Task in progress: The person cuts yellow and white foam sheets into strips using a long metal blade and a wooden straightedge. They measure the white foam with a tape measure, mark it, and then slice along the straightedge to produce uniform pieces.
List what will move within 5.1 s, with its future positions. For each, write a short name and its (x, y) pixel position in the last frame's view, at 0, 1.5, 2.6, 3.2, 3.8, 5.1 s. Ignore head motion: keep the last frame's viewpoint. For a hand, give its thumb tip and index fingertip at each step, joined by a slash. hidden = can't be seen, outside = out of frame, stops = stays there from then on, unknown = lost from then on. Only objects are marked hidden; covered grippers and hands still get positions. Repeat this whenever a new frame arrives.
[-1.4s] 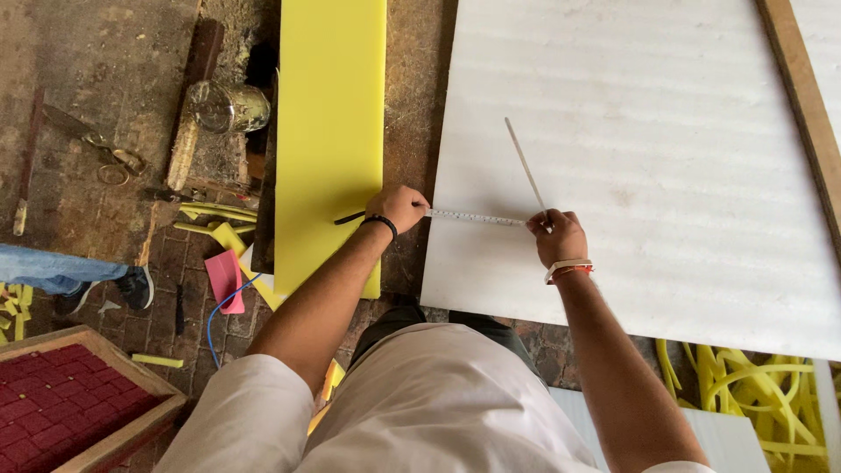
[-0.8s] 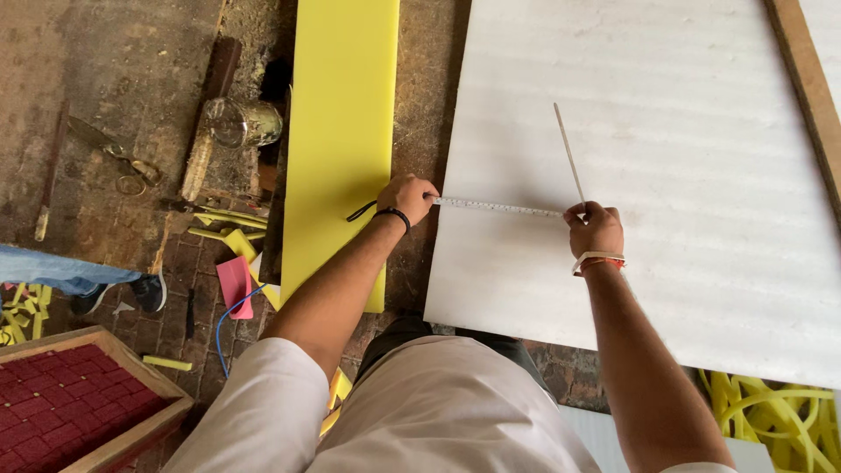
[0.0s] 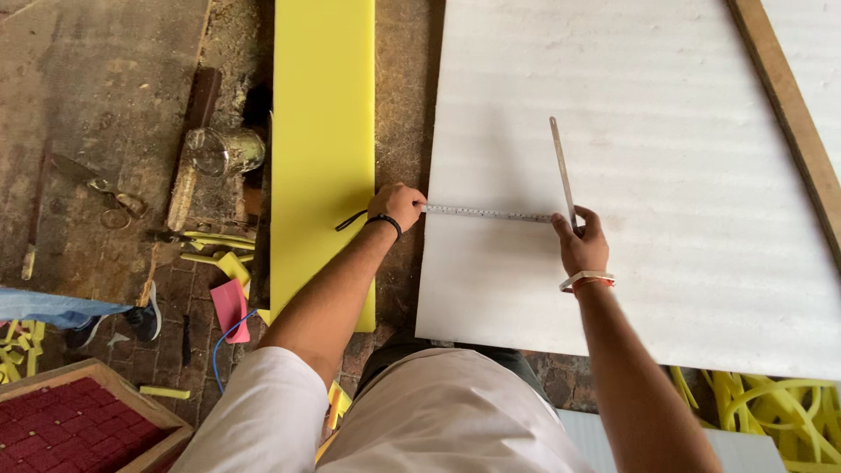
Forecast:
long metal blade: (568, 197) (573, 302) (504, 310) (507, 307) (555, 284) (590, 238)
right hand: (559, 218)/(568, 221) (568, 297)/(569, 280) (501, 293)/(511, 258) (505, 289)/(523, 259) (545, 265)/(549, 256) (584, 214)/(593, 216)

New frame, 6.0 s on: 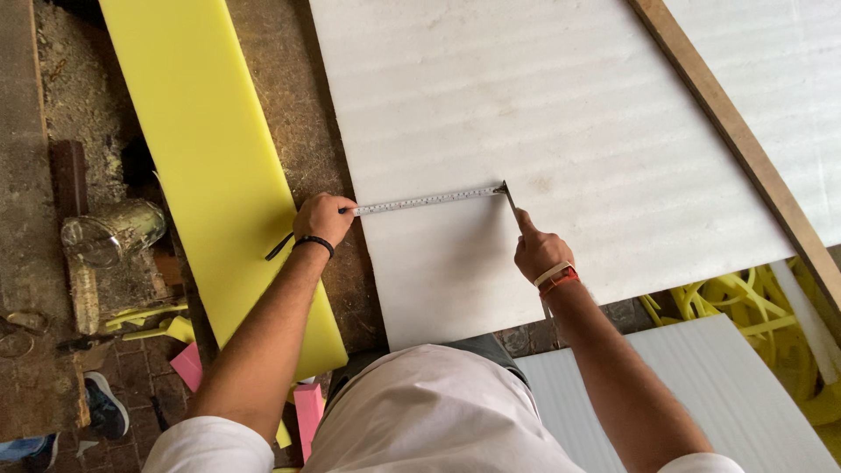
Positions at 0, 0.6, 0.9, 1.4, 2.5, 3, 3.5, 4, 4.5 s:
blue tape measure: (348, 210) (350, 210) (349, 210) (350, 211) (350, 210) (309, 61) (304, 46) stops
long metal blade: (531, 258) (540, 274) (486, 289) (460, 279) (462, 285) (483, 210) (486, 149) (497, 107) (496, 95)
left hand: (350, 212)/(353, 208) (352, 210)/(354, 206) (352, 210)/(354, 207) (355, 212)/(356, 207) (362, 211)/(364, 209) (318, 76)/(324, 77) (315, 67)/(320, 68) stops
right hand: (521, 233)/(518, 204) (527, 245)/(524, 215) (476, 266)/(479, 234) (455, 259)/(450, 226) (463, 270)/(456, 237) (479, 187)/(482, 152) (478, 122)/(478, 87) (491, 79)/(487, 43) (492, 71)/(485, 43)

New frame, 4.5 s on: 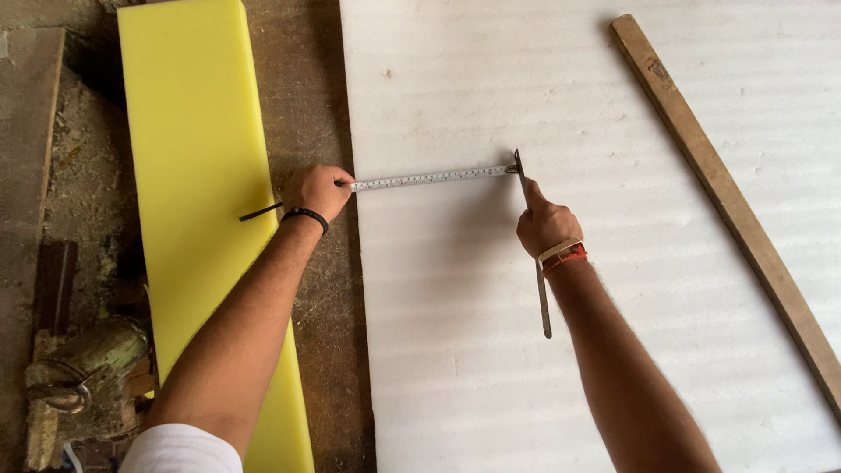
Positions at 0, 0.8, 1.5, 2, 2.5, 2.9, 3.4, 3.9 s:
blue tape measure: (344, 184) (350, 184) (354, 184) (343, 223) (326, 249) (310, 271) stops
long metal blade: (534, 240) (476, 286) (456, 281) (479, 320) (576, 416) (786, 350) (746, 340) (568, 383)
wooden straightedge: (733, 210) (733, 210) (733, 210) (733, 210) (733, 210) (803, 291) (714, 250) (553, 338)
left hand: (348, 187)/(350, 187) (352, 186)/(354, 183) (357, 187)/(358, 182) (351, 217)/(351, 218) (372, 275)/(353, 239) (400, 333)/(373, 300) (405, 352)/(367, 311) (401, 346)/(390, 317)
right hand: (533, 216)/(528, 185) (471, 255)/(471, 217) (457, 250)/(457, 213) (469, 292)/(482, 268) (567, 378)/(560, 372) (764, 354)/(786, 336) (723, 340)/(733, 324) (528, 368)/(543, 356)

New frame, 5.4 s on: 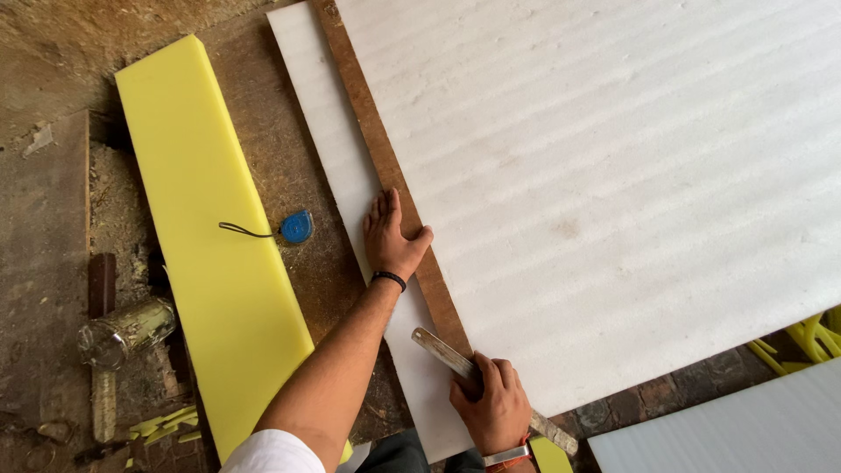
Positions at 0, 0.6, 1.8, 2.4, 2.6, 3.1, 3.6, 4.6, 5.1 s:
long metal blade: (491, 388) (494, 389) (495, 387) (507, 350) (454, 249) (445, 199) (370, 57) (462, 297) (457, 302)
wooden straightedge: (407, 221) (407, 225) (407, 217) (420, 226) (422, 219) (419, 203) (408, 177) (426, 219) (443, 281)
left hand: (428, 228)/(391, 187) (431, 228)/(391, 189) (430, 230)/(393, 190) (422, 210)/(401, 187) (408, 208)/(389, 161) (410, 211)/(378, 129) (407, 217)/(377, 134) (410, 217)/(381, 136) (441, 318)/(424, 260)
right hand: (457, 383)/(478, 349) (459, 385)/(481, 354) (461, 382)/(483, 352) (493, 343)/(497, 323) (459, 277)/(472, 251) (456, 226)/(458, 228) (378, 76)/(375, 54) (469, 313)/(457, 275) (457, 338)/(462, 290)

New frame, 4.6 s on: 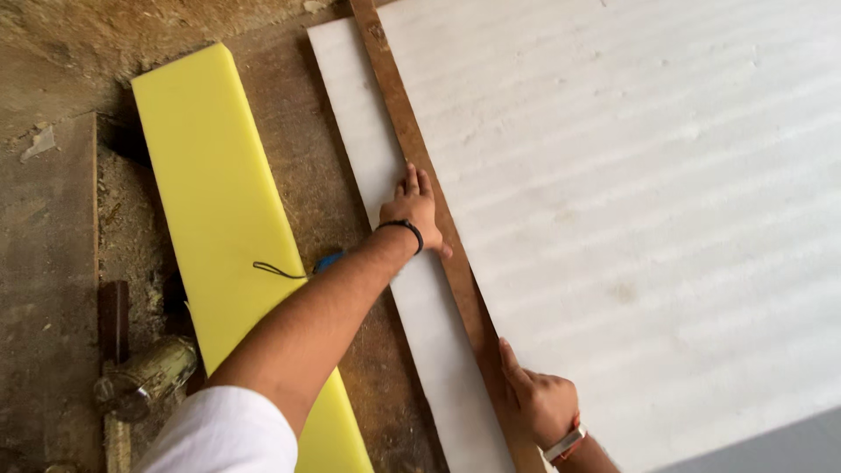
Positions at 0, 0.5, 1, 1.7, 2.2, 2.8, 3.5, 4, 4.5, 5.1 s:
long metal blade: (502, 348) (497, 353) outside outside (586, 417) (621, 372) (609, 401) (601, 400) (598, 399) (573, 383)
wooden straightedge: (449, 243) (477, 333) (476, 354) (486, 343) (477, 267) (505, 233) (517, 295) (515, 313) (510, 300) (483, 253)
white foam strip: hidden hidden (441, 346) (441, 346) (417, 261) (390, 236) (338, 236) stops
left hand: (447, 256)/(420, 167) (474, 363)/(459, 302) (479, 378)/(454, 302) (493, 366)/(467, 297) (452, 336)/(410, 321) (424, 337)/(392, 319) (481, 328)/(458, 300) (536, 321)/(500, 278) stops
right hand: (508, 364)/(499, 326) (495, 391)/(503, 342) outside outside (588, 465)/(578, 460) (620, 416)/(609, 415) (606, 449)/(591, 450) (596, 459)/(586, 458) (595, 461)/(588, 455) (573, 442)/(565, 437)

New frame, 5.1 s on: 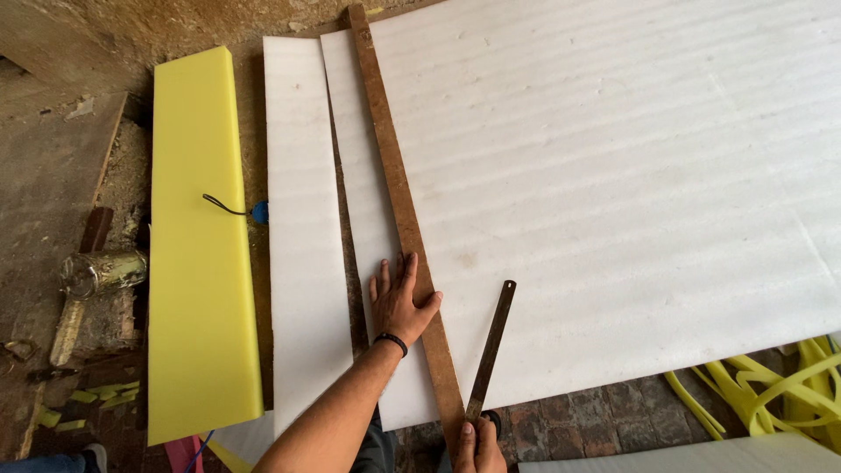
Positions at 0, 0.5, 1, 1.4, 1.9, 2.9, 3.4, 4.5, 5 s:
long metal blade: (485, 372) (484, 375) (488, 374) (489, 373) (488, 370) (478, 256) (412, 110) (418, 199) (449, 323)
wooden straightedge: (409, 236) (411, 235) (417, 257) (418, 260) (418, 261) (413, 228) (402, 178) (407, 198) (424, 265)
left hand: (439, 295)/(414, 253) (443, 296)/(416, 255) (443, 300)/(418, 258) (443, 302)/(418, 259) (442, 303)/(417, 260) (412, 224)/(394, 158) (412, 231)/(397, 160) (412, 231)/(398, 163) (417, 235)/(408, 218)
right hand: (473, 424)/(472, 424) (471, 426)/(471, 429) (470, 428)/(471, 431) (470, 428)/(470, 432) (469, 427)/(470, 428) (482, 297)/(496, 273) (414, 126)/(415, 105) (427, 228)/(417, 191) (450, 349)/(450, 315)

